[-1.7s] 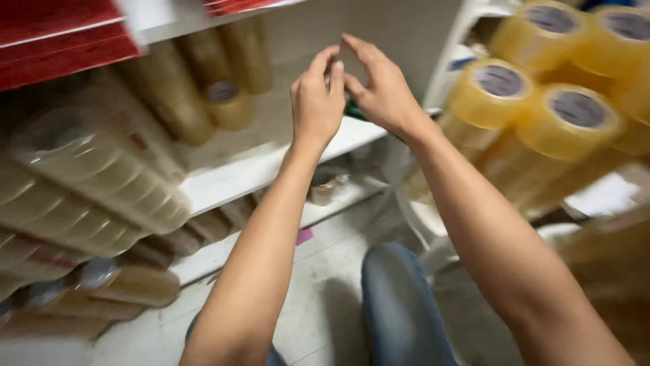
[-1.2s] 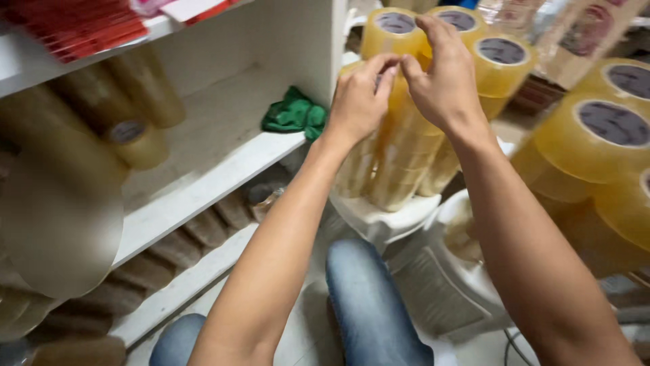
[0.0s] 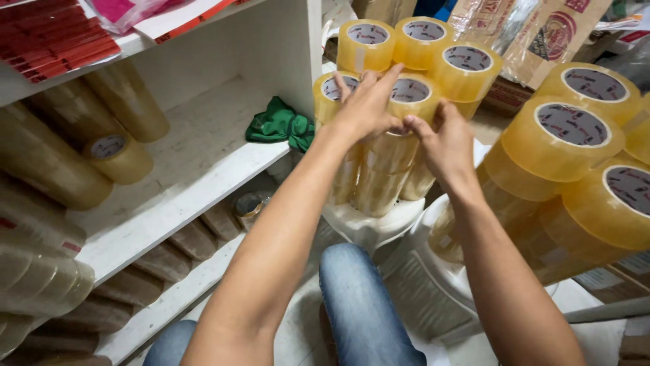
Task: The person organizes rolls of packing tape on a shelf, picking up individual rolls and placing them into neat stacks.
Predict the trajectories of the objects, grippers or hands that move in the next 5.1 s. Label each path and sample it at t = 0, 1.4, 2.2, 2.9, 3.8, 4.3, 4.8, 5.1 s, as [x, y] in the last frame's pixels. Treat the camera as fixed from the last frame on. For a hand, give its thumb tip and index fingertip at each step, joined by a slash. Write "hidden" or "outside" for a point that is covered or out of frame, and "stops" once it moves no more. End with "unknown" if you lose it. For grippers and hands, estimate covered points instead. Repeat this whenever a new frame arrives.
yellowish packing tape roll: [409, 98] [160, 135] [92, 155] [95, 147] [104, 151] [95, 139] stops
left hand: [414, 131]/[399, 62] [177, 161]/[133, 142] [109, 164]/[67, 146] [93, 153]/[99, 169] [104, 157]/[93, 161] [102, 160]/[94, 161] [168, 126]/[164, 116] [250, 96]/[245, 81]
right hand: [407, 116]/[426, 117] [172, 156]/[176, 128] [98, 170]/[112, 146] [98, 149]/[110, 131] [110, 150]/[122, 135] [124, 148]/[133, 126] [190, 113]/[194, 91] [264, 82]/[265, 60]

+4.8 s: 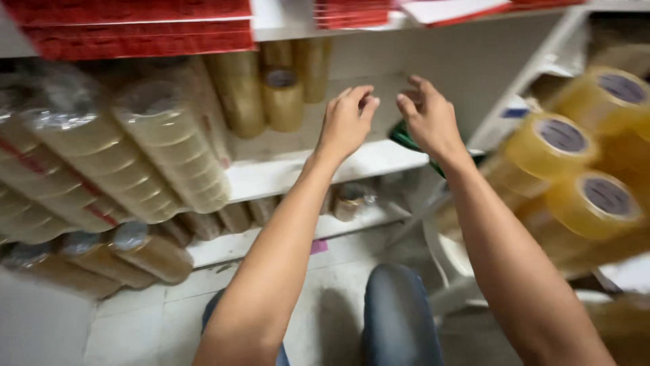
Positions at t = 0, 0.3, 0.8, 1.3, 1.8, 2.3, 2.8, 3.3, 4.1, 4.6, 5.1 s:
yellowish packing tape roll: [555, 142] [555, 142] [538, 137] [539, 139] [538, 126] [458, 99] [368, 107] [320, 115] [321, 107] [325, 126] [325, 116]
left hand: [375, 100]/[373, 90] [485, 105]/[482, 89] [567, 171]/[547, 115] [569, 178]/[537, 120] [564, 167]/[533, 107] [463, 139]/[433, 82] [366, 140]/[335, 98] [315, 138]/[290, 108] [315, 119]/[297, 93] [322, 139]/[304, 118] [328, 129]/[307, 122]
right hand: [401, 97]/[409, 78] [510, 97]/[518, 76] [583, 155]/[624, 122] [559, 166]/[592, 144] [551, 157]/[590, 131] [468, 138]/[499, 100] [366, 137]/[396, 102] [313, 132]/[336, 105] [312, 116]/[330, 96] [319, 129]/[334, 114] [329, 126]/[339, 108]

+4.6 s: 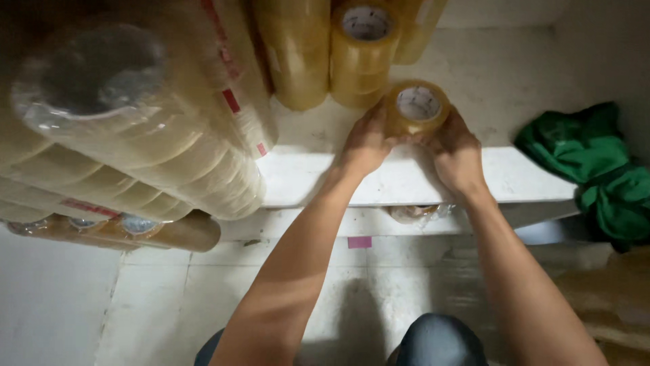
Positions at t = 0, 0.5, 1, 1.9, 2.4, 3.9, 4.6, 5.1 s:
yellowish packing tape roll: [416, 109] [418, 92] [419, 82] [419, 73] stops
left hand: [411, 137]/[388, 95] [423, 121]/[390, 100] [413, 114]/[395, 103] [406, 118]/[398, 97] [413, 135]/[401, 111] outside outside outside
right hand: [413, 127]/[443, 101] [427, 116]/[450, 86] [431, 104]/[445, 81] [430, 96]/[446, 82] [446, 139]/[449, 117] outside outside outside

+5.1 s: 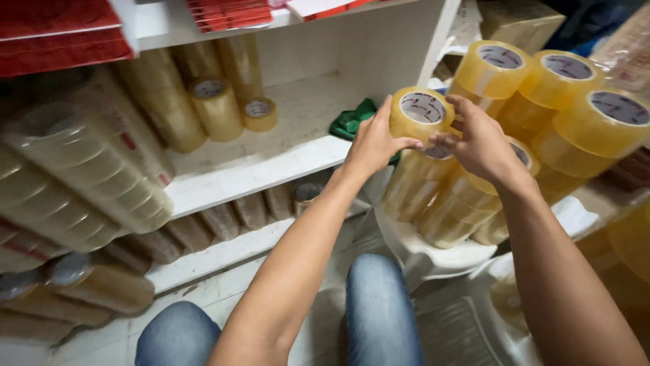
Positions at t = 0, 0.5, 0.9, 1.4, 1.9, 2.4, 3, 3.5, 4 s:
yellowish packing tape roll: [420, 116] [356, 118] [305, 125] [267, 137] [254, 127] [257, 117] [257, 108] [256, 103] [255, 101]
left hand: [422, 146]/[390, 96] [358, 145]/[324, 102] [310, 154]/[272, 116] [273, 160]/[240, 128] [259, 147]/[237, 130] [263, 127]/[240, 108] [258, 121]/[250, 124] [253, 121]/[252, 118] [251, 125]/[251, 118]
right hand: [431, 138]/[448, 95] [366, 141]/[376, 98] [314, 147]/[322, 105] [274, 154]/[283, 117] [254, 140]/[265, 108] [262, 127]/[273, 99] [262, 118]/[277, 92] [260, 111]/[276, 90] [256, 106]/[276, 94]

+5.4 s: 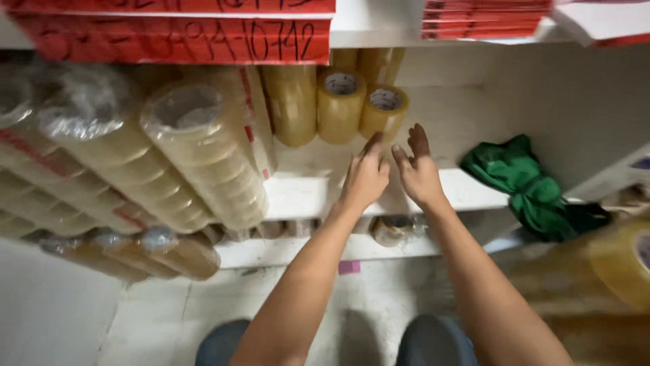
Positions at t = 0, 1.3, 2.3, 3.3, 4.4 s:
yellowish packing tape roll: hidden outside outside [533, 193] [405, 125]
left hand: [384, 158]/[382, 132] outside outside [509, 234]/[475, 162] [402, 148]/[379, 110]
right hand: [396, 144]/[419, 128] outside outside [515, 226]/[580, 190] [400, 148]/[428, 119]

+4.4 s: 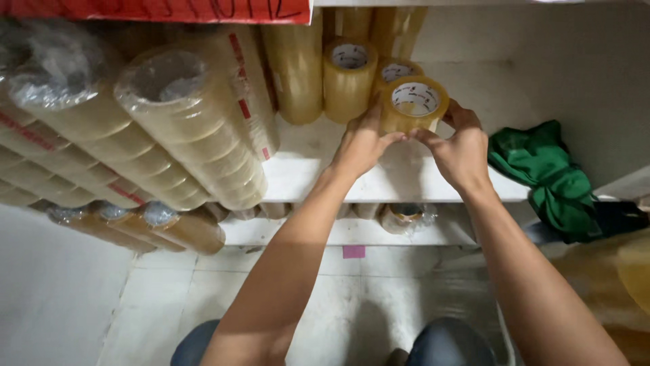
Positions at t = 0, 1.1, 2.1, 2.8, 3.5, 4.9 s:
yellowish packing tape roll: [413, 105] [411, 68] [404, 60] [402, 60] [406, 57] hidden
left hand: [408, 130]/[385, 87] [408, 91]/[391, 98] [392, 90]/[373, 74] [390, 91]/[378, 76] [396, 112]/[396, 86] outside
right hand: [406, 130]/[441, 98] [410, 84]/[430, 62] [401, 64]/[424, 46] [403, 69]/[420, 61] [412, 89]/[438, 73] outside

